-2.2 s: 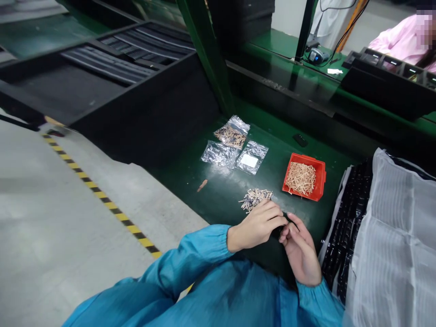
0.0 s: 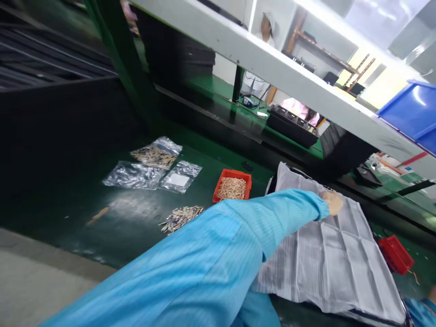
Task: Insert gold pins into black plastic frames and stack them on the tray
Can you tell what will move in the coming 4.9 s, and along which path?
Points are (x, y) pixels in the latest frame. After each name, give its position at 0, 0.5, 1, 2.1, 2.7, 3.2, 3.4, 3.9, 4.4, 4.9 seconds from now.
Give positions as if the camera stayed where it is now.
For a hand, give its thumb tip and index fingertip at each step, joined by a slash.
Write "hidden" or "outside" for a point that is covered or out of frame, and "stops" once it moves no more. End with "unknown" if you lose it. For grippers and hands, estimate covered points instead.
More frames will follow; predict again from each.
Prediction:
small black plastic frame: hidden hidden (204, 267) (201, 223) (199, 219) (200, 219) (200, 219) (195, 222) (192, 228) (186, 233)
left hand: (346, 213)/(344, 203) (340, 212)/(341, 204) (332, 176)/(328, 170) (204, 220)/(207, 223) (202, 218)/(209, 217) (203, 212)/(205, 220) (200, 214)/(204, 220) (191, 209)/(191, 220) (194, 212)/(188, 228) (183, 217)/(180, 233)

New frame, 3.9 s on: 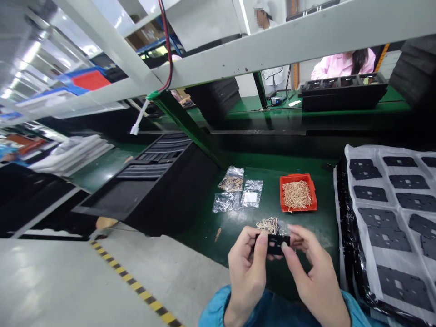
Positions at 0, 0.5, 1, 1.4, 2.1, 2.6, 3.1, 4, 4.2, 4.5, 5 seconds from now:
small black plastic frame: (274, 243) (273, 252) (270, 256) (270, 257) (266, 260) (265, 257) (269, 258) (266, 261) (265, 264) (263, 267) (262, 266)
left hand: (265, 232)/(269, 240) (269, 237)/(270, 249) (262, 242)/(266, 255) (263, 245)/(268, 253) (256, 251)/(264, 254) (254, 244)/(259, 248) (260, 245)/(265, 255) (256, 247)/(263, 252) (252, 250)/(262, 262) (248, 251)/(255, 268) (244, 252)/(256, 268)
right hand: (287, 244)/(286, 227) (286, 253)/(285, 241) (282, 261)/(278, 254) (286, 262)/(284, 261) (282, 259)/(280, 271) (280, 259)/(286, 228) (278, 266)/(279, 239) (278, 272)/(280, 242) (278, 276)/(280, 245) (276, 279)/(278, 246) (275, 276)/(274, 248)

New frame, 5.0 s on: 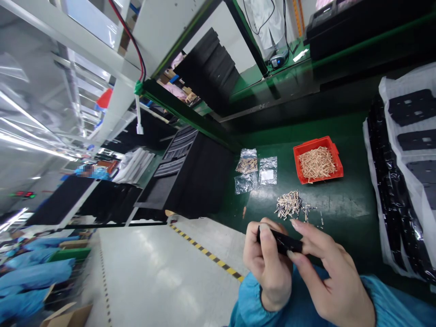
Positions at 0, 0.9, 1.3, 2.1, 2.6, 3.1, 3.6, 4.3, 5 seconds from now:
small black plastic frame: (281, 242) (290, 242) (293, 251) (298, 255) (299, 247) (301, 248) (300, 242) (300, 241) (303, 244)
left hand: (260, 229)/(276, 243) (276, 233)/(289, 225) (281, 235)/(287, 248) (279, 240)/(292, 249) (286, 238)/(294, 244) (289, 235)/(296, 243) (287, 233)/(295, 239) (289, 234)/(295, 236) (292, 236)/(298, 243)
right hand: (298, 252)/(291, 223) (307, 244)/(302, 216) (312, 254)/(304, 224) (316, 258)/(307, 231) (317, 247)/(306, 237) (323, 240)/(316, 246) (317, 232)/(308, 226) (317, 231)/(313, 238) (316, 242)/(316, 257)

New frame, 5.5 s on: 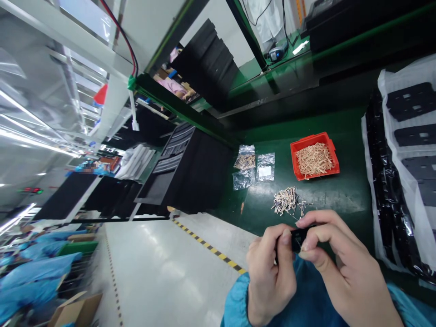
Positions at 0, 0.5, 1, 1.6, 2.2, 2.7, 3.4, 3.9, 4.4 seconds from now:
small black plastic frame: (297, 241) (298, 241) (295, 241) (292, 244) (289, 252) (289, 253) (300, 262) (302, 260) (305, 262)
left hand: (285, 235)/(295, 236) (277, 230)/(290, 236) (275, 234)/(292, 233) (277, 232)/(286, 241) (285, 242)/(287, 245) (280, 238)/(288, 251) (311, 275)/(296, 269) (318, 274)/(300, 267) (323, 273)/(305, 271)
right hand: (307, 240)/(308, 255) (307, 242)/(304, 216) (313, 242)/(309, 215) (312, 246)/(308, 222) (313, 259)/(301, 250) (312, 262)/(293, 255) (316, 243)/(312, 248) (322, 245)/(308, 250) (323, 241)/(322, 254)

